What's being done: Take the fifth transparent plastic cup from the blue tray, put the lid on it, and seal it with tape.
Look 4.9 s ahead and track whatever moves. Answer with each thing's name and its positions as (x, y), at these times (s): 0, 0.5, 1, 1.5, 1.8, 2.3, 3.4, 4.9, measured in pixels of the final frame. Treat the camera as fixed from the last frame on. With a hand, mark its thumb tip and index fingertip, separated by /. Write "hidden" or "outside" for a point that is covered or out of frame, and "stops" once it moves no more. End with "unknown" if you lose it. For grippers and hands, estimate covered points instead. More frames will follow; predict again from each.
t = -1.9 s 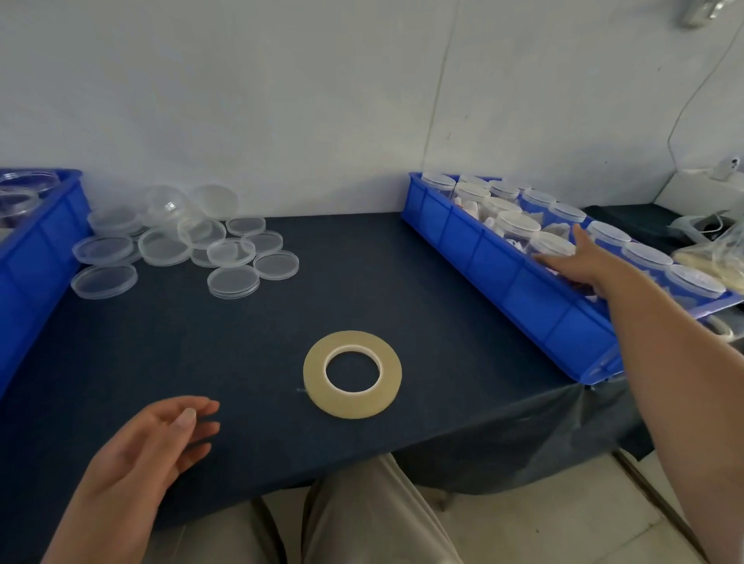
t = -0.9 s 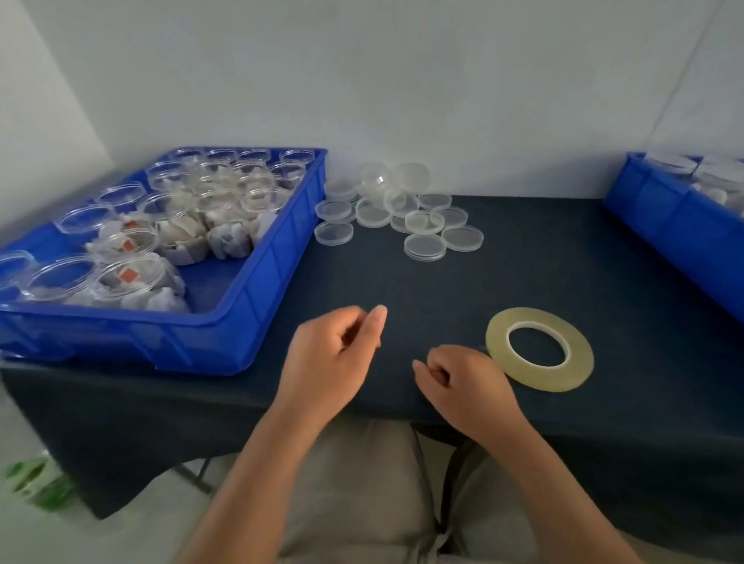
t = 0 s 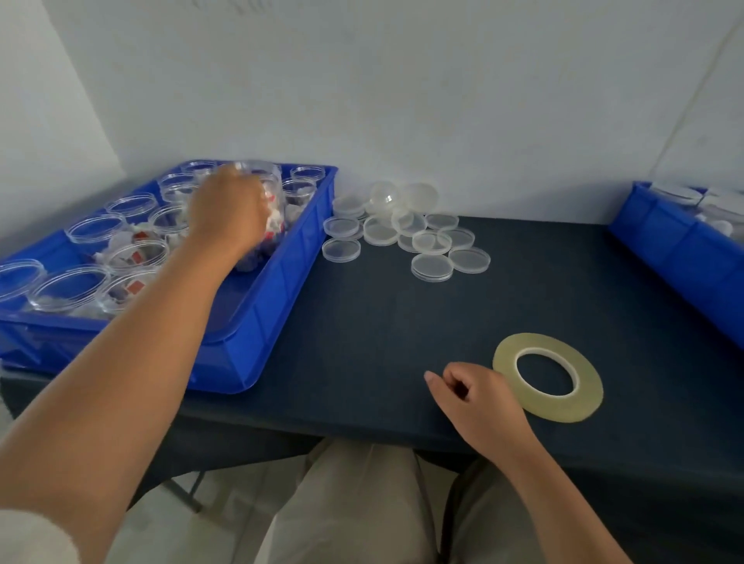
clear plastic cup of tea bags: (260, 209) (449, 348) (465, 349) (464, 344) (461, 351) (460, 358) (462, 360) (454, 367)
round translucent plastic lid: (431, 267) (431, 267) (431, 267) (425, 259) (455, 279) (464, 314) (469, 332) (461, 331)
left hand: (258, 202)/(248, 203) (445, 361)/(431, 345) (438, 283)/(429, 264) (439, 258)/(420, 256) (477, 274)/(469, 277) (534, 388)/(494, 326) (543, 355)/(474, 277) (488, 365)/(470, 285)
right hand: (428, 377)/(456, 406) (432, 379)/(463, 319) (431, 378)/(471, 320) (431, 381)/(470, 324) (427, 381)/(461, 330) (432, 387)/(452, 359) (426, 385)/(444, 351) (419, 391)/(455, 319)

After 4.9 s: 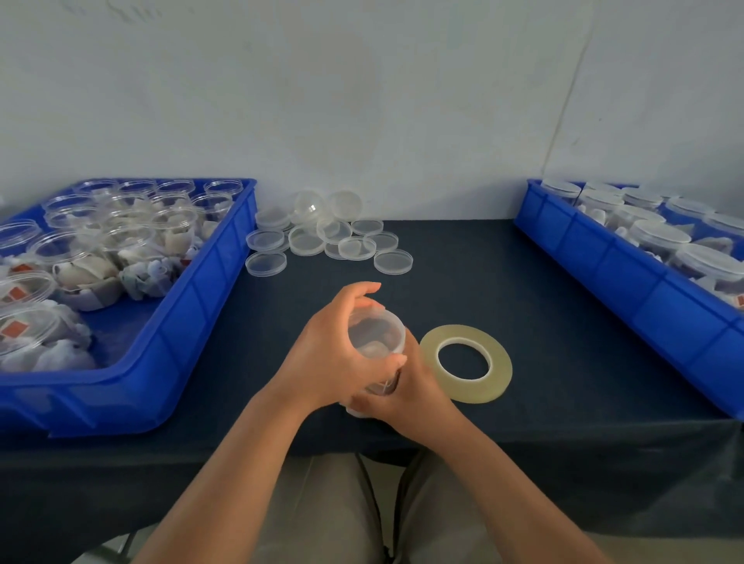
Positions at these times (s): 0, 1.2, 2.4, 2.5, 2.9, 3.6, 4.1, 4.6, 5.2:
roll of yellowish clear tape: (465, 363) (449, 367) (462, 359) (460, 362) (457, 372) (462, 375) (459, 389) (454, 372) (460, 390)
clear plastic cup of tea bags: (374, 367) (369, 345) (367, 344) (370, 342) (389, 388) (394, 389) (383, 392) (385, 402) (392, 378)
round translucent plastic lid: (374, 333) (368, 312) (366, 311) (370, 307) (397, 339) (402, 344) (390, 341) (400, 353) (407, 347)
left hand: (401, 361)/(380, 287) (403, 346)/(404, 343) (391, 339)/(323, 289) (392, 337)/(340, 295) (388, 340)/(375, 292) (415, 363)/(387, 317) (388, 346)/(383, 317) (383, 344)/(393, 334) (422, 366)/(391, 319)
right hand: (341, 397)/(374, 321) (443, 414)/(454, 401) (451, 368)/(432, 382) (449, 370)/(433, 385) (431, 376)/(437, 407) (429, 375)/(435, 403) (450, 390)/(426, 368) (443, 383)/(430, 337) (437, 383)/(429, 342)

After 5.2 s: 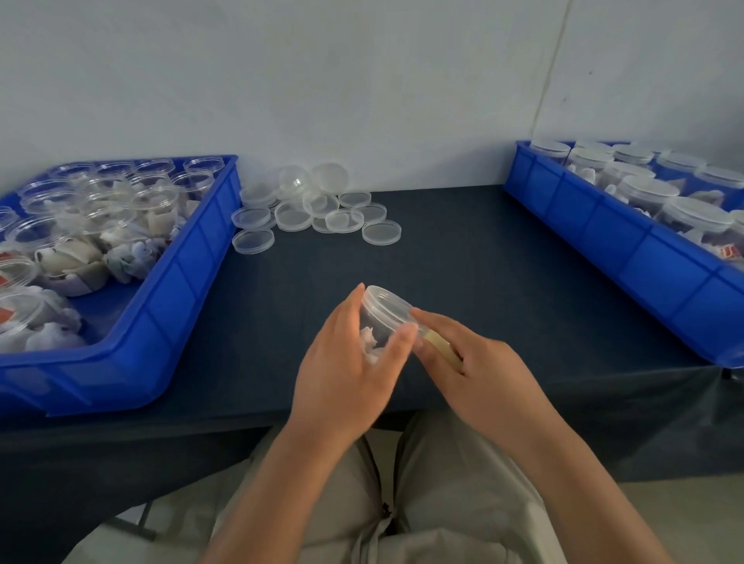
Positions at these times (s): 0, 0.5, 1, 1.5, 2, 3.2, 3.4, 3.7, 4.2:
roll of yellowish clear tape: (443, 348) (428, 341) (439, 334) (436, 345) (439, 329) (467, 326) (453, 335) (446, 329) (450, 337)
clear plastic cup of tea bags: (374, 340) (364, 341) (371, 360) (374, 350) (374, 354) (374, 331) (380, 349) (374, 351) (383, 342)
round translucent plastic lid: (389, 309) (376, 299) (385, 314) (381, 311) (388, 313) (391, 294) (398, 311) (388, 308) (396, 305)
left hand: (402, 325)/(374, 284) (369, 293)/(365, 290) (358, 293)/(385, 310) (404, 328)/(375, 295) (378, 300)/(390, 300) (391, 294)/(386, 268) (387, 294)/(401, 288) (357, 297)/(365, 275) (420, 331)/(382, 272)
right hand: (420, 342)/(413, 304) (427, 345)/(418, 304) (418, 342)/(407, 300) (409, 346)/(409, 300) (431, 345)/(421, 298) (447, 336)/(438, 294) (431, 335)/(419, 298) (418, 335)/(410, 295) (421, 340)/(438, 288)

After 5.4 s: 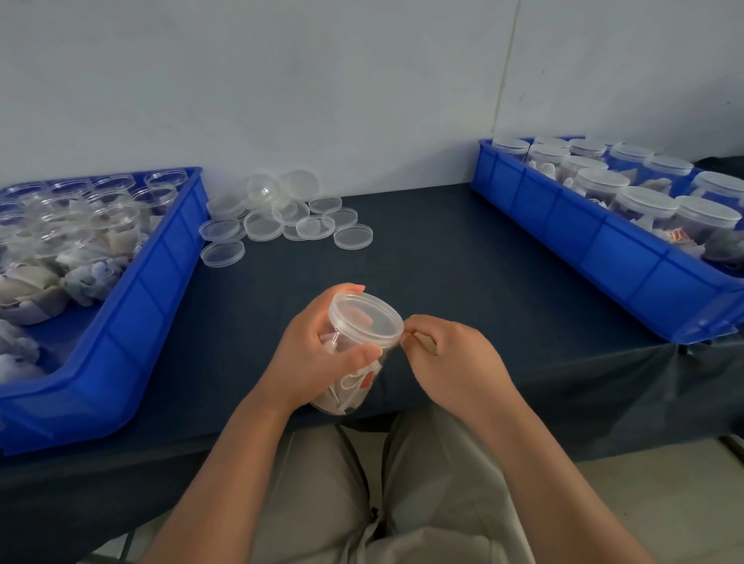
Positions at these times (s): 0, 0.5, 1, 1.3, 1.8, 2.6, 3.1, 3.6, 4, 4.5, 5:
roll of yellowish clear tape: (425, 342) (465, 319) (419, 319) stops
clear plastic cup of tea bags: (355, 356) (370, 397) (328, 370) (345, 380) (356, 398) (399, 347) (608, 162) (651, 171) (645, 199) (619, 214) (620, 207)
round translucent plastic lid: (366, 317) (384, 358) (323, 314) (343, 323) (355, 335) (408, 323) (628, 128) (674, 133) (653, 183) (625, 203) (622, 193)
left hand: (375, 347)/(364, 291) (390, 389)/(383, 320) (325, 323)/(329, 297) (338, 326)/(357, 327) (333, 324)/(388, 349) (321, 313)/(345, 285) (341, 338)/(355, 353) (351, 349)/(356, 365) (357, 358)/(360, 369) (359, 355)/(360, 366) (351, 350)/(353, 364)
right hand: (409, 331)/(394, 335) (419, 310)/(413, 318) (371, 345)/(376, 316) (374, 321)/(357, 298) (394, 327)/(370, 303) (386, 382)/(394, 288) (588, 170)/(627, 103) (641, 163)/(675, 124) (625, 215)/(656, 175) (638, 228)/(639, 196) (604, 171)/(626, 148)

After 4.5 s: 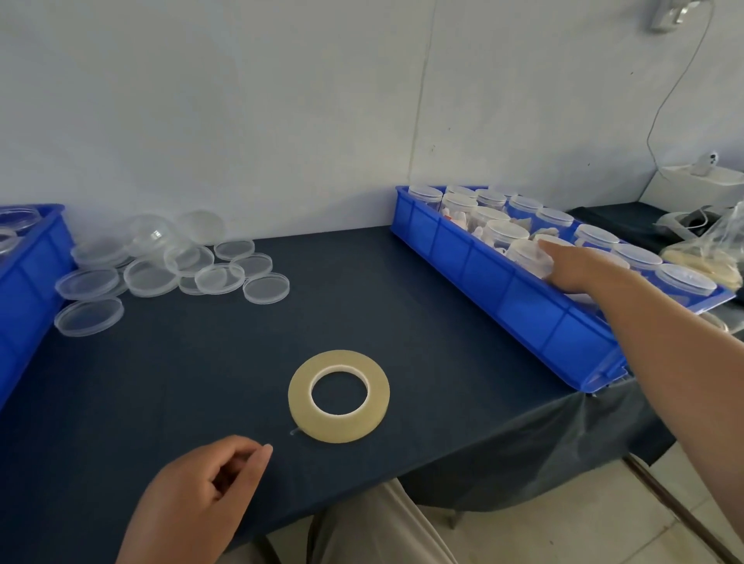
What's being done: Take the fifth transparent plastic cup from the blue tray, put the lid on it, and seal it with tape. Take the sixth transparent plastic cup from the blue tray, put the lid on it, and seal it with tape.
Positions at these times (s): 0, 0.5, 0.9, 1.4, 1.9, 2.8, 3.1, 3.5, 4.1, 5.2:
clear plastic cup of tea bags: outside outside outside outside outside outside (47, 305) (213, 399) (196, 411) (190, 416)
round translucent plastic lid: (90, 315) (90, 315) (90, 315) (90, 315) (90, 315) (90, 315) (90, 315) (90, 315) (124, 343) (131, 427)
left hand: (269, 457)/(270, 473) (256, 456)/(261, 469) (243, 440)/(254, 456) (147, 423)/(153, 477) outside outside (44, 324)/outside (162, 367)/(181, 317) (150, 350)/(97, 316) (163, 439)/(128, 394)
right hand: (542, 278)/(539, 247) (512, 231)/(528, 209) (312, 367)/(343, 380) (216, 446)/(244, 469) (211, 450)/(248, 468) (209, 443)/(248, 463) (167, 472)/(206, 401) (173, 470)/(225, 386) (171, 478)/(219, 392) (167, 484)/(216, 394)

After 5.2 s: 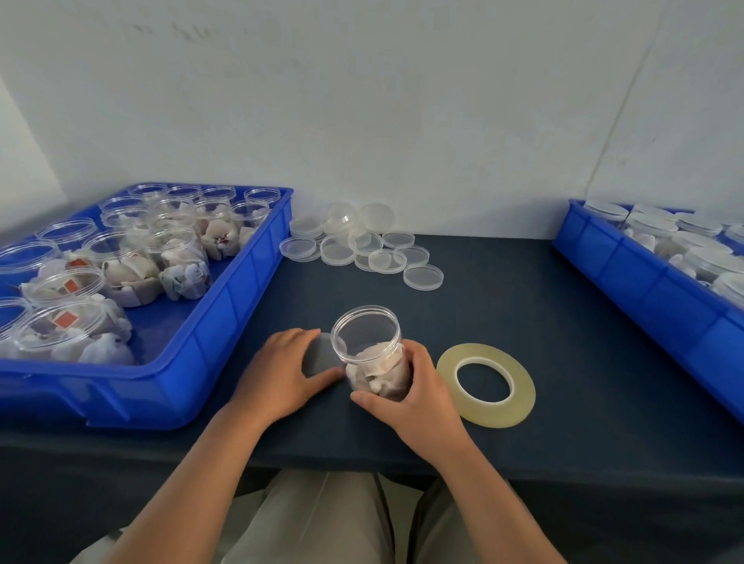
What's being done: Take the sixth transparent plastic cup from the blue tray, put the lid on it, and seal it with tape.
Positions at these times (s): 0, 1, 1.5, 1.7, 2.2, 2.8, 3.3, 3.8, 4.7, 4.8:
clear plastic cup of tea bags: (372, 355) (383, 369) (375, 384) (378, 379) (377, 375) (380, 378) stops
round translucent plastic lid: (319, 355) (386, 338) (384, 346) (384, 345) (381, 342) (384, 341) (384, 341) (381, 345) stops
left hand: (343, 369)/(320, 331) (437, 389)/(414, 335) (414, 362)/(428, 357) (423, 374)/(436, 301) (354, 351)/(321, 281) (421, 356)/(389, 282) (408, 368)/(407, 306) (405, 374)/(417, 330) (444, 390)/(444, 372) (442, 387)/(439, 375)
right hand: (353, 397)/(390, 345) (355, 395)/(383, 349) (349, 403)/(371, 367) (342, 404)/(375, 349) (347, 391)/(383, 337) (353, 409)/(378, 350) (352, 399)/(374, 348) (429, 407)/(446, 354) (467, 431)/(490, 430) (466, 435)/(487, 433)

